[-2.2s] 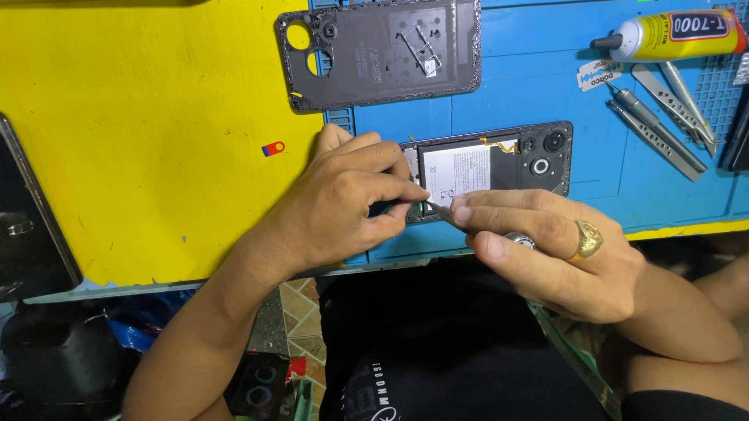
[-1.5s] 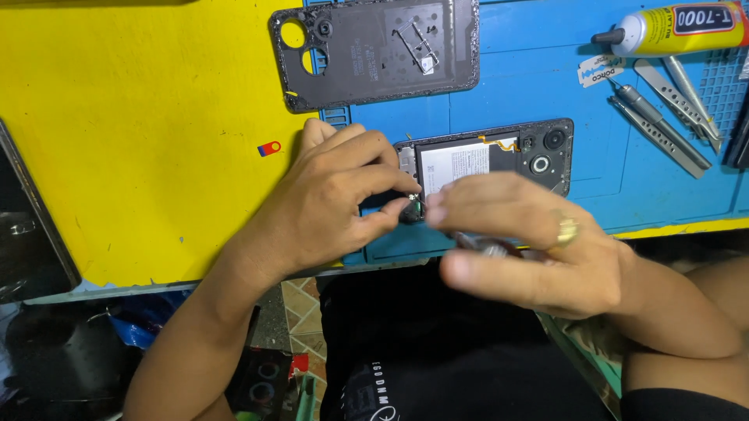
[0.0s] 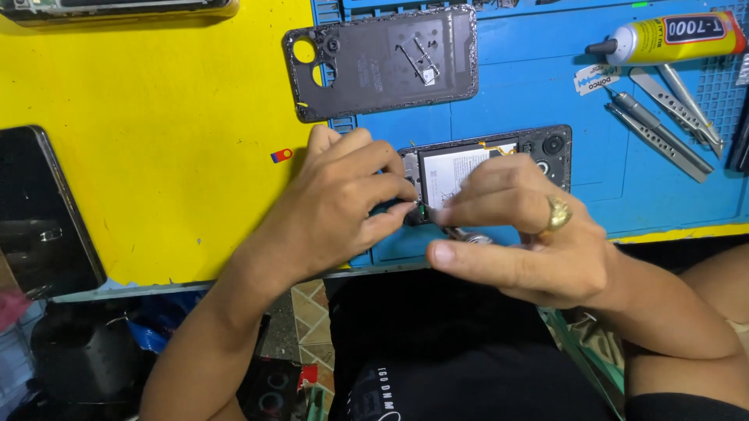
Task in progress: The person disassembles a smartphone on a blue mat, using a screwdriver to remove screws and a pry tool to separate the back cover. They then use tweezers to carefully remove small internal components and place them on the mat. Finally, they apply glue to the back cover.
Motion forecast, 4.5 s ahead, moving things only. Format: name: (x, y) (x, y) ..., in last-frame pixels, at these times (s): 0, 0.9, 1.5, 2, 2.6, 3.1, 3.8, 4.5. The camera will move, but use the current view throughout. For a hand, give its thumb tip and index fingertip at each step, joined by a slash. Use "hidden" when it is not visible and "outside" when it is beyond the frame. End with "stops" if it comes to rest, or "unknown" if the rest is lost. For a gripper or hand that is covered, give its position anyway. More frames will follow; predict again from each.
grey precision screwdriver: (459, 235) (469, 245) (456, 262) (461, 265) (470, 250) (456, 246) (460, 206) (443, 160)
left hand: (413, 209)/(410, 197) (420, 219)/(416, 217) (410, 220)/(421, 212) (408, 54)/(412, 62) (430, 60)/(413, 58) (405, 215)/(394, 206) (406, 191)/(400, 183) (402, 164)/(404, 151)
right hand: (443, 256)/(435, 241) (491, 261)/(485, 251) (451, 282)/(435, 285) (441, 282)/(437, 281) (456, 274)/(442, 256) (446, 268)/(440, 258) (474, 204)/(479, 209) (438, 168)/(415, 159)

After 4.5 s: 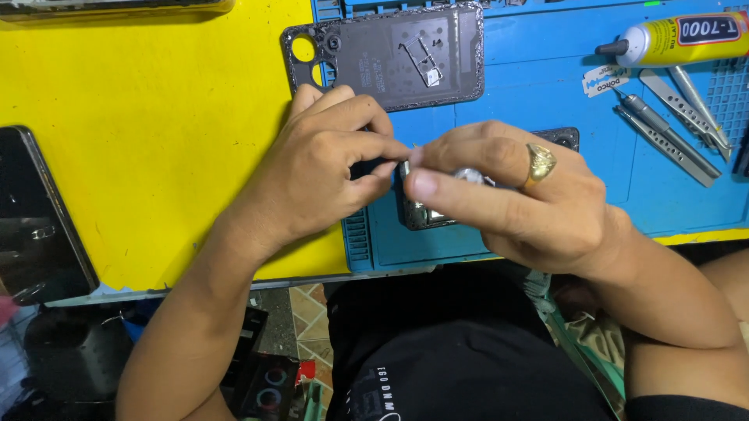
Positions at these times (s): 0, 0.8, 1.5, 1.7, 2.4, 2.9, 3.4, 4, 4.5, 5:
grey precision screwdriver: (451, 173) (464, 152) (473, 159) (506, 110) (474, 197) (465, 204) (460, 213) (462, 227) (484, 194) (473, 196)
left hand: (405, 170)/(406, 157) (399, 161)/(400, 147) (388, 20)/(393, 33) (409, 14)/(408, 25) (415, 184)/(406, 182) (413, 183)/(410, 184) (407, 189)/(417, 182) (409, 39)/(409, 51) (439, 38)/(432, 70) (420, 77)/(401, 84)
right hand: (445, 180)/(422, 172) (438, 159)/(428, 145) (436, 161)/(430, 156) (511, 104)/(508, 71) (487, 197)/(501, 189) (500, 206)/(483, 205) (445, 234)/(432, 213) (451, 252)/(454, 243) (472, 200)/(447, 196) (459, 199)/(434, 199)

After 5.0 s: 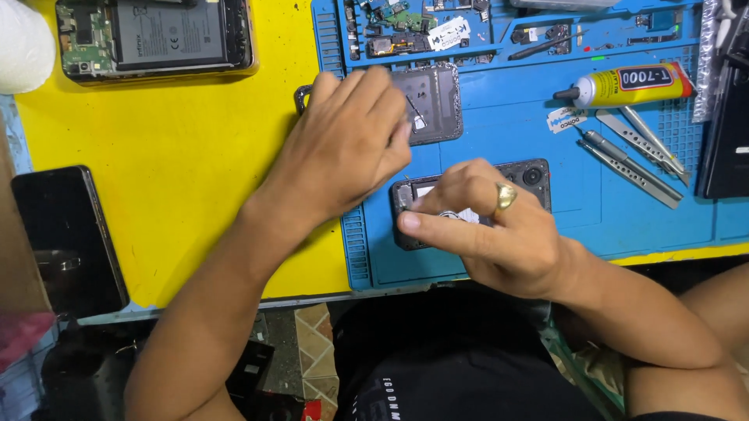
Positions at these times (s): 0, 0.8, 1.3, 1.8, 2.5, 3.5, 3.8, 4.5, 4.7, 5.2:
grey precision screwdriver: (442, 214) (442, 241) (451, 242) (449, 250) (440, 257) (441, 258) (436, 259) (418, 255) (417, 251) (445, 233)
left hand: (404, 124)/(389, 129) (398, 228)/(398, 224) (402, 228)/(399, 222) (400, 227)/(398, 222) (390, 232)/(404, 224) (388, 228)/(401, 227) (388, 229)/(401, 228) (387, 229)/(400, 227) (384, 223)/(396, 221) (397, 223)/(396, 221)
right hand: (434, 217)/(410, 216) (462, 250)/(444, 244) (488, 239)/(484, 241) (462, 272)/(450, 261) (443, 282)/(429, 270) (441, 281)/(427, 269) (436, 280)/(420, 266) (414, 262)/(395, 267) (419, 266)/(398, 258) (437, 243)/(417, 230)

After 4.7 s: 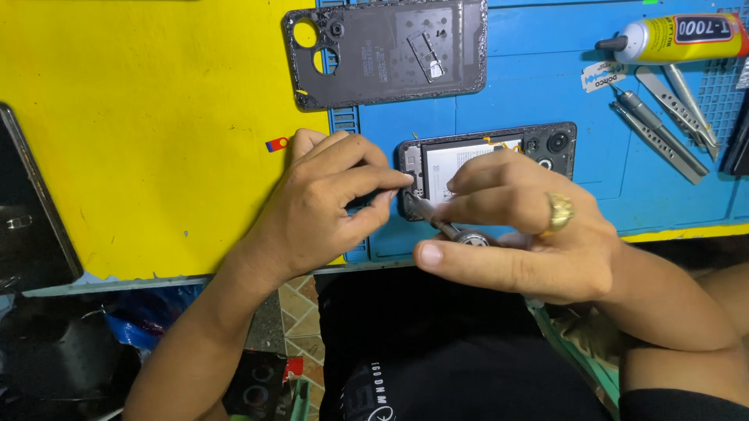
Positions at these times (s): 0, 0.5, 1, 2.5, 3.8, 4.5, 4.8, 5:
grey precision screwdriver: (445, 227) (482, 206) (463, 215) (447, 234) (445, 228) (468, 243) (628, 151) (638, 75)
left hand: (391, 189)/(406, 187) (406, 189)/(406, 186) (404, 199)/(407, 191) (397, 190)/(401, 182) (397, 190)/(400, 184) (422, 24)/(427, 40) outside/(441, 2) (460, 27)/(440, 31)
right hand: (445, 246)/(422, 236) (469, 218)/(449, 202) (446, 238)/(429, 218) (434, 267)/(414, 253) (420, 248)/(413, 245) (459, 261)/(431, 255) (630, 126)/(671, 141) (622, 64)/(696, 13)

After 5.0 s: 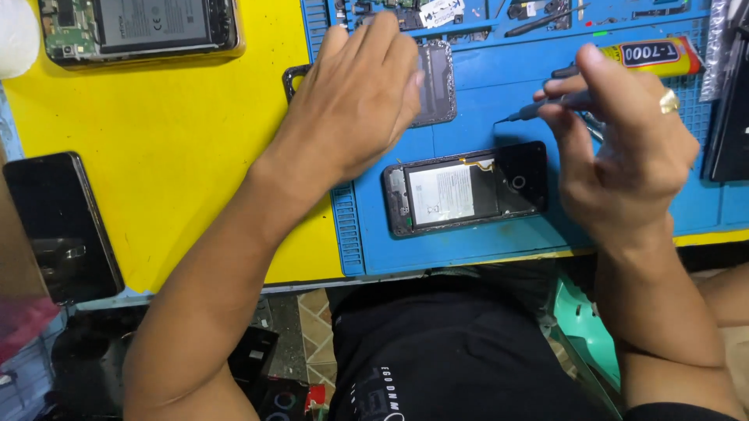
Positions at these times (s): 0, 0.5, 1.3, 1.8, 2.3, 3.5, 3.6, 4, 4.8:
grey precision screwdriver: (562, 103) (429, 247) (411, 273) (406, 273) (396, 261) (419, 309) (429, 308) (485, 276) (668, 90)
left hand: (418, 73)/(402, 78) (395, 231)/(391, 220) (393, 239)/(396, 231) (392, 238)/(397, 230) (391, 235)/(393, 227) (411, 79)/(395, 87) (401, 69)/(400, 76) (431, 54)/(419, 53) (419, 83)/(421, 80)
right hand: (553, 94)/(589, 54) (454, 248)/(461, 247) (426, 295)/(412, 292) (413, 293)/(404, 292) (406, 275)/(396, 275) (413, 290)/(371, 315) (416, 293)/(369, 314) (448, 294)/(409, 291) (645, 105)/(743, 44)

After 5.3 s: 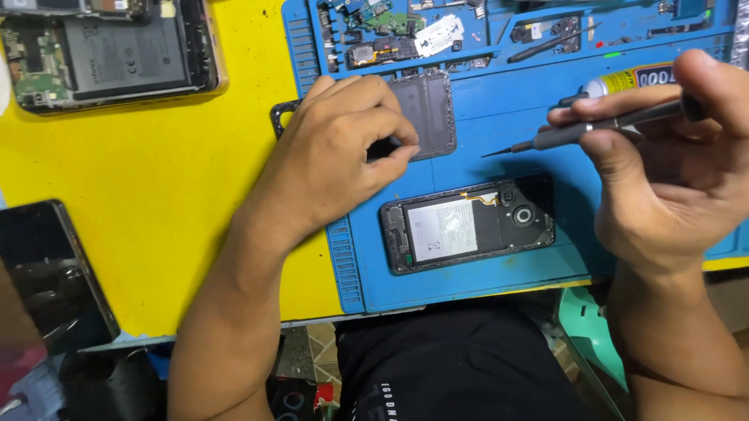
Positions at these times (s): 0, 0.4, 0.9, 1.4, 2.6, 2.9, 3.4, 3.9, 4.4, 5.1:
grey precision screwdriver: (597, 129) (674, 99) (715, 94) (675, 63) (627, 34) stops
dark phone back cover: (410, 118) (410, 118) (410, 118) (410, 118) (410, 118) (410, 118) (373, 125) (393, 135) (428, 26) (366, 77)
left hand: (413, 150)/(404, 147) (406, 126)/(409, 117) (405, 113)/(389, 127) (423, 93)/(421, 83) (363, 203)/(371, 198) (355, 212)/(364, 199) (364, 177)/(374, 156) (369, 141)/(372, 123) (440, 59)/(410, 1) (467, 90)/(483, 114)
right hand: (595, 127)/(694, 58) (683, 87)/outside (729, 74)/outside (673, 80)/(737, 15) (401, 145)/(401, 135) (402, 149)/(405, 138) (433, 176)/(429, 179) (633, 1)/outside (579, 81)/(533, 104) (545, 95)/(551, 57)

